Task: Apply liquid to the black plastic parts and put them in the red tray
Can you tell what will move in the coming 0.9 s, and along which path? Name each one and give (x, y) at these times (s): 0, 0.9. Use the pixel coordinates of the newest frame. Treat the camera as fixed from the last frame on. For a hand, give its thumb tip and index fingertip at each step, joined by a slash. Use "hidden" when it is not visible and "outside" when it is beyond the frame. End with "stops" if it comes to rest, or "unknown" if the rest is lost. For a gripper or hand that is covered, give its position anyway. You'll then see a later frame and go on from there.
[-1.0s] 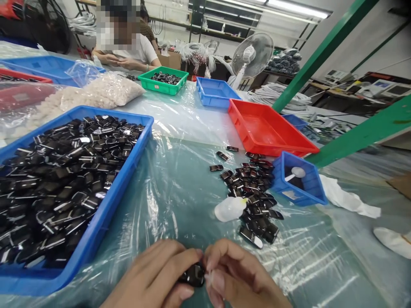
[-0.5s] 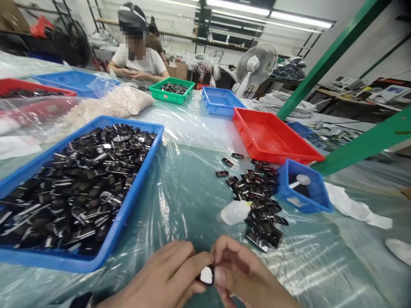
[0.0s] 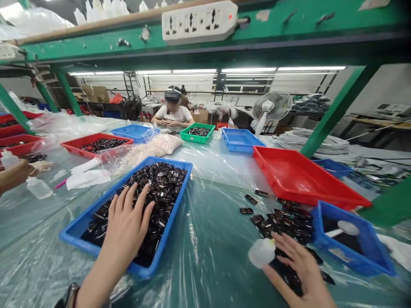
left hand: (151, 199)/(146, 182) (174, 188)/(177, 178)
right hand: (268, 258)/(281, 234) (258, 262)/(258, 244)

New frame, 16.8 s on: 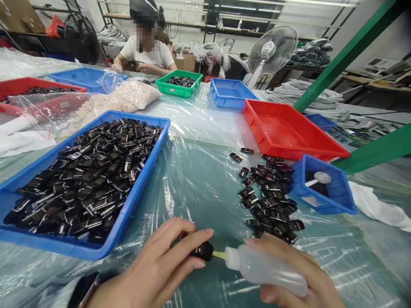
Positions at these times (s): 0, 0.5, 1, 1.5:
translucent squeeze bottle with yellow nozzle: (265, 268) (264, 261) (263, 256) (233, 207)
small black plastic part: (202, 251) (202, 251) (193, 231) (176, 211)
left hand: (196, 256)/(213, 231) (197, 259)/(214, 231) (188, 235)/(203, 215) (178, 216)/(186, 204)

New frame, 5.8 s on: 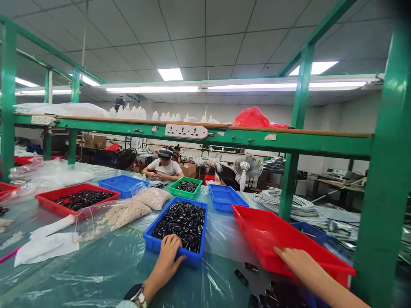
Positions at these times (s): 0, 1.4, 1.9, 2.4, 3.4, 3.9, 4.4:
large empty red tray: (286, 242) hidden outside stops
large blue tray of black parts: (180, 227) (181, 214) stops
right hand: (276, 258)/(272, 251) outside outside outside outside outside outside

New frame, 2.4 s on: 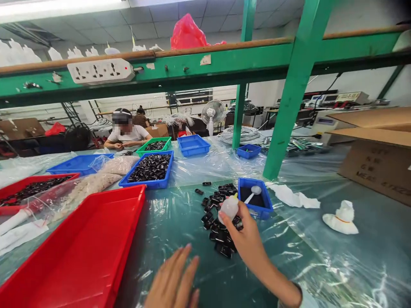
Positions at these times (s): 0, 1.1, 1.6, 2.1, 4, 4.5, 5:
translucent squeeze bottle with yellow nozzle: (229, 209) (210, 254) (209, 242) (206, 251) hidden hidden (207, 266)
small black plastic part: hidden (185, 259) (171, 263) (168, 265) (171, 282) (173, 282) (176, 278)
right hand: (221, 211)/(223, 202) (204, 252)/(202, 237) (203, 245)/(203, 232) (199, 257)/(197, 239) unknown

